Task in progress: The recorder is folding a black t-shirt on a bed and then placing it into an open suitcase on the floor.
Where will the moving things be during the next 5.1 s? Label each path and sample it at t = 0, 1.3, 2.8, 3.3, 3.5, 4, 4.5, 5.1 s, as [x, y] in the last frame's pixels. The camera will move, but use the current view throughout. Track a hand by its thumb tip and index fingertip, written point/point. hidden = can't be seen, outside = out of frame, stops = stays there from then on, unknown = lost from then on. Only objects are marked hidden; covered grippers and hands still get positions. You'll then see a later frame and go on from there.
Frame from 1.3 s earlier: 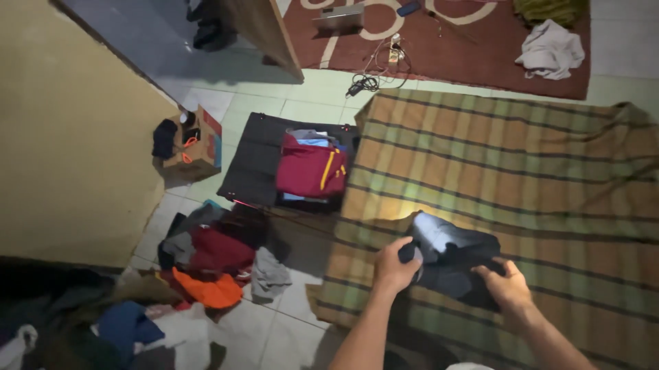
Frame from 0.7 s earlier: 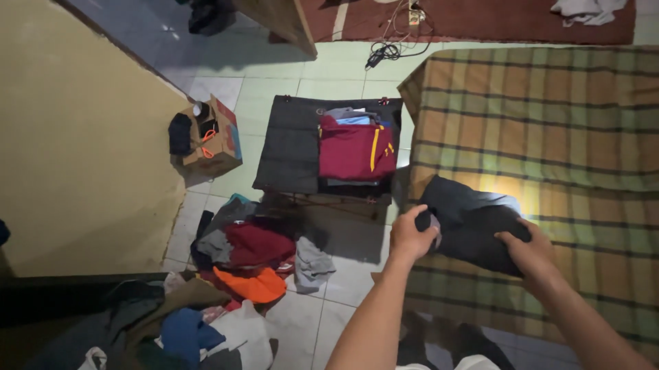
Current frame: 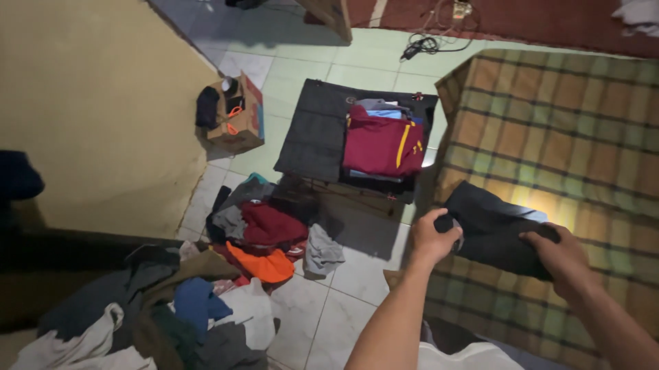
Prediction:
folded black t-shirt: [497, 232] [468, 196] [339, 143] [322, 121] [318, 126] stops
left hand: [460, 229]/[445, 210] [432, 179]/[416, 167] [308, 132]/[298, 128] [294, 118]/[287, 114] [291, 145]/[284, 133] [298, 150]/[295, 140] [307, 161]/[304, 151] [311, 181]/[307, 173]
right hand: [524, 234]/[539, 226] [495, 179]/[507, 189] [348, 126]/[367, 135] [334, 108]/[343, 115] [349, 146]/[357, 139] [338, 153]/[341, 148] [350, 163]/[355, 153] [326, 173]/[324, 162]

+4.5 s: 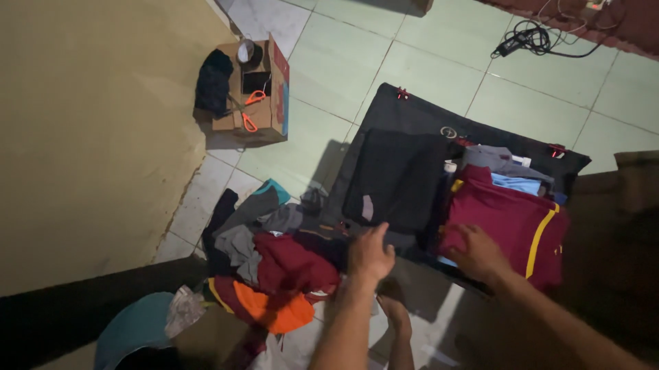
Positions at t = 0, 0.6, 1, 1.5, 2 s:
left hand: [391, 245]/[385, 223] [384, 264]/[376, 245] [358, 261]/[347, 243] [354, 272]/[348, 264] [383, 296]/[377, 290]
right hand: [451, 251]/[457, 229] [417, 268]/[412, 243] [386, 260]/[376, 239] [363, 264]/[358, 244] [365, 280]/[362, 267]

